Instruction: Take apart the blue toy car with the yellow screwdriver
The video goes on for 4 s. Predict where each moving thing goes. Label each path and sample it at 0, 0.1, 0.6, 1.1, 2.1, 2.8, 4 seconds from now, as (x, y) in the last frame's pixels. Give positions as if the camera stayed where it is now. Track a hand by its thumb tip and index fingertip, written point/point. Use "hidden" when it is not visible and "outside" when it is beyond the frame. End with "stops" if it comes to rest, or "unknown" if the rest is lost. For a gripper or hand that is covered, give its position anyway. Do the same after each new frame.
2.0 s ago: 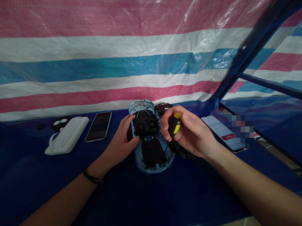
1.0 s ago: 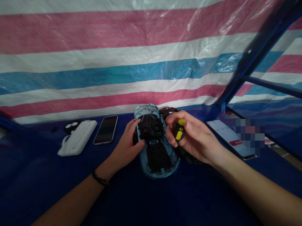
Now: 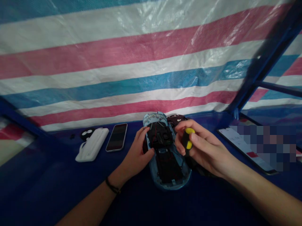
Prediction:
yellow and black screwdriver: (187, 139) (188, 141) (188, 141) (194, 147) (199, 133) (198, 139) (197, 128)
left hand: (153, 148)/(150, 128) (154, 148)/(151, 129) (153, 149)/(152, 129) (152, 150)/(153, 129) (153, 148)/(154, 131) (153, 149)/(154, 132) (140, 139)/(140, 140)
right hand: (189, 132)/(177, 130) (190, 127)/(177, 133) (178, 144)/(171, 140) (177, 151)/(188, 153) (187, 129)/(194, 135) (186, 134)/(193, 139) (195, 116)/(201, 125)

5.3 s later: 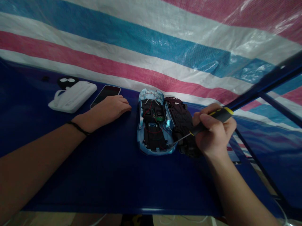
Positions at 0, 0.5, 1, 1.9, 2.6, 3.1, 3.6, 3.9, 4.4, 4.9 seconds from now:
yellow and black screwdriver: (203, 126) (203, 126) (205, 135) (194, 146) (198, 145) (195, 144) (197, 136) (195, 138) (195, 138) (199, 137)
left hand: (128, 108)/(128, 113) (130, 108)/(130, 111) (150, 138)/(152, 99) (149, 134)/(153, 102) stops
right hand: (198, 115)/(201, 120) (196, 115)/(199, 120) (183, 133)/(192, 134) (193, 164)/(208, 146) (217, 133)/(204, 153) (235, 158)/(205, 130) (216, 127)/(202, 125) (218, 136)/(201, 122) (213, 137)/(199, 127) (222, 131)/(206, 128)

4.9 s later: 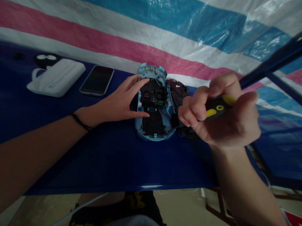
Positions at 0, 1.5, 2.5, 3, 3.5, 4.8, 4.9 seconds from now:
yellow and black screwdriver: (211, 110) (206, 111) (212, 113) (203, 107) (210, 98) (192, 101) (194, 101)
left hand: (148, 117)/(152, 80) (148, 117)/(152, 82) (148, 115)/(151, 85) (160, 128)/(159, 123) (137, 88)/(134, 93) (122, 90)/(117, 91) (123, 92)/(118, 93)
right hand: (250, 97)/(219, 100) (268, 88)/(202, 100) (263, 84)/(239, 98) (245, 89)/(236, 94) (248, 73)/(245, 76) (213, 87)/(219, 97) (217, 87)/(223, 95)

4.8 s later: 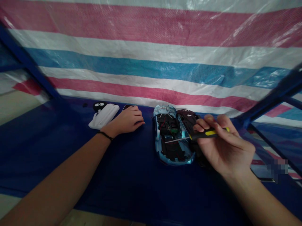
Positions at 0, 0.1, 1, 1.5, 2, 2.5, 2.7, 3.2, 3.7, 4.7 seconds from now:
yellow and black screwdriver: (201, 135) (202, 135) hidden hidden (185, 139) (181, 143) (179, 147) (161, 149) stops
left hand: (144, 123)/(140, 123) (145, 124)/(141, 124) (167, 145)/(162, 114) (161, 143)/(164, 120) (162, 143)/(164, 121) (162, 143)/(165, 121) (163, 144)/(165, 121) stops
right hand: (213, 127)/(223, 131) (215, 127)/(225, 130) (202, 106)/(204, 120) (183, 125)/(187, 134) (178, 130)/(178, 138) (176, 133)/(173, 141) (171, 140)/(169, 145) (166, 154)/(166, 148) (157, 159)/(168, 146) (169, 149)/(161, 139)

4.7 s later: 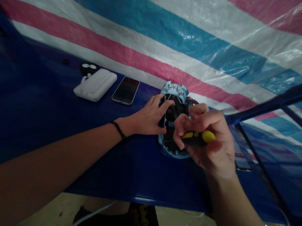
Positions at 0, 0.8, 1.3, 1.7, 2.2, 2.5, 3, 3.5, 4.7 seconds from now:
yellow and black screwdriver: (193, 138) (197, 133) (197, 130) (202, 133) (201, 134) (203, 136) (206, 130) (203, 133) (239, 127)
left hand: (166, 131)/(175, 106) (165, 130)/(175, 105) (165, 130)/(176, 106) (167, 131)/(175, 106) (167, 131)/(175, 107) (167, 132)/(176, 107) (167, 131)/(175, 107) (166, 129)/(174, 106) (178, 132)/(175, 132)
right hand: (215, 142)/(195, 127) (226, 133)/(211, 102) (222, 122)/(199, 118) (228, 131)/(199, 124) (228, 129)/(205, 124) (232, 138)/(202, 120) (229, 126)/(197, 120) (211, 138)/(199, 112) (296, 107)/(271, 122)

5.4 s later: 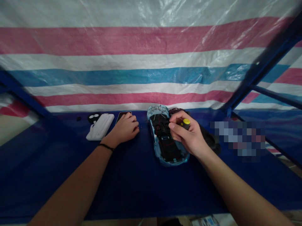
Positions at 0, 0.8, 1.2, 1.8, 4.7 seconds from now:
yellow and black screwdriver: (184, 125) (182, 125) (181, 126) (180, 124) (179, 131)
left hand: (139, 127)/(135, 131) (136, 124)/(136, 126) (124, 112)/(126, 114) (141, 123)/(145, 120) (139, 121)/(139, 125)
right hand: (168, 124)/(171, 123) (166, 126)/(169, 125) (166, 126)/(169, 126) (166, 124)/(169, 125) (165, 131)/(167, 134)

